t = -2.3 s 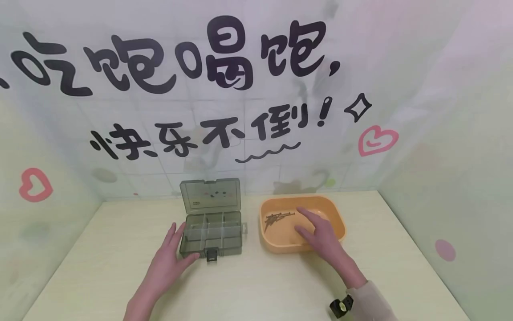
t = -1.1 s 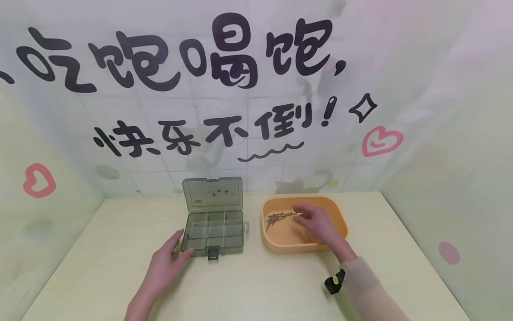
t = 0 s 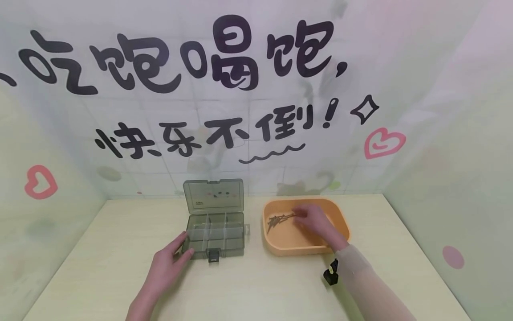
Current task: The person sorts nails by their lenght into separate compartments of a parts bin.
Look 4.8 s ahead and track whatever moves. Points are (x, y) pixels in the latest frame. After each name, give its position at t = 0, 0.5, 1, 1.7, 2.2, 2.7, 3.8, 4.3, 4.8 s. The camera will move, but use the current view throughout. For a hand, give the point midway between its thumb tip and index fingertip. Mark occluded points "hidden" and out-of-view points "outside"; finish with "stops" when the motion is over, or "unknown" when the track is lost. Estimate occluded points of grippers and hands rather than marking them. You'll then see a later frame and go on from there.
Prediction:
long dark nail: (289, 216) (289, 216) (290, 216) (288, 215) (286, 216) (284, 216) (275, 214) (262, 215) (242, 222)
right hand: (286, 215) (287, 217) (289, 217) (287, 220) (286, 219) (284, 218) (275, 215) (261, 218) (242, 223)

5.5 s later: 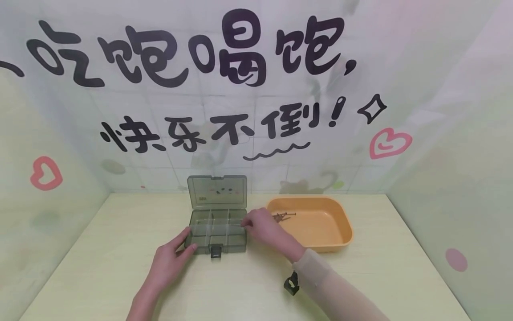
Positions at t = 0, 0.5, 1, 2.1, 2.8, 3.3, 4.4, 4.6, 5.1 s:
long dark nail: (236, 226) (235, 230) (233, 240) stops
right hand: (237, 227) (234, 228) (233, 225) (272, 209) (281, 211) (277, 213) (280, 216) stops

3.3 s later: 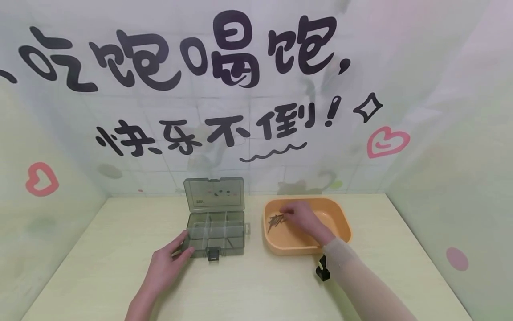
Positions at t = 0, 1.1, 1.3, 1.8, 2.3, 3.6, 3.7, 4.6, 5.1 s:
long dark nail: hidden hidden hidden hidden (281, 215) (278, 213) (278, 212) (266, 209) (253, 214)
right hand: (275, 214) (278, 218) (279, 217) (281, 219) (280, 219) (277, 215) (277, 215) (265, 212) (254, 215)

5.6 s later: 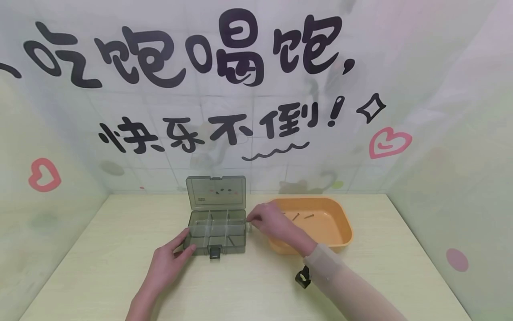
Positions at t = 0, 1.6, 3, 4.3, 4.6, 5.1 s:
long dark nail: (242, 220) (241, 237) stops
right hand: (242, 221) (236, 228) (265, 211) (267, 215) (268, 216) (271, 218)

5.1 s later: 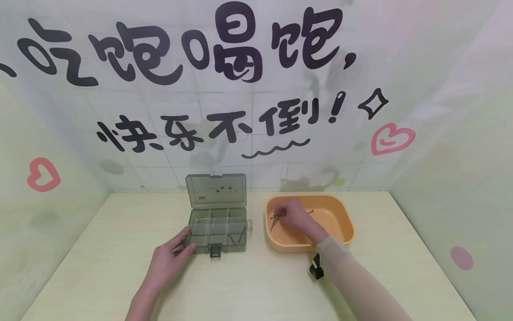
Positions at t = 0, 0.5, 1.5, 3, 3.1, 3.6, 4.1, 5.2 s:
long dark nail: hidden (274, 218) (274, 215) (264, 210) (262, 211) (247, 218) (240, 228) (237, 234)
right hand: (271, 217) (271, 218) (271, 216) (262, 213) (260, 214) (247, 219) (238, 229) (232, 230)

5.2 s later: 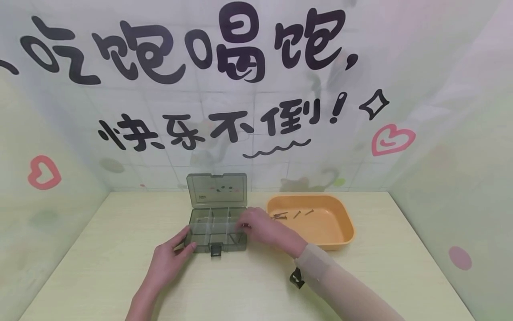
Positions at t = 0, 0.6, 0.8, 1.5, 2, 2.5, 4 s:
right hand: (233, 230) (241, 220) (246, 217) (262, 214) (267, 219) (267, 220) (274, 223)

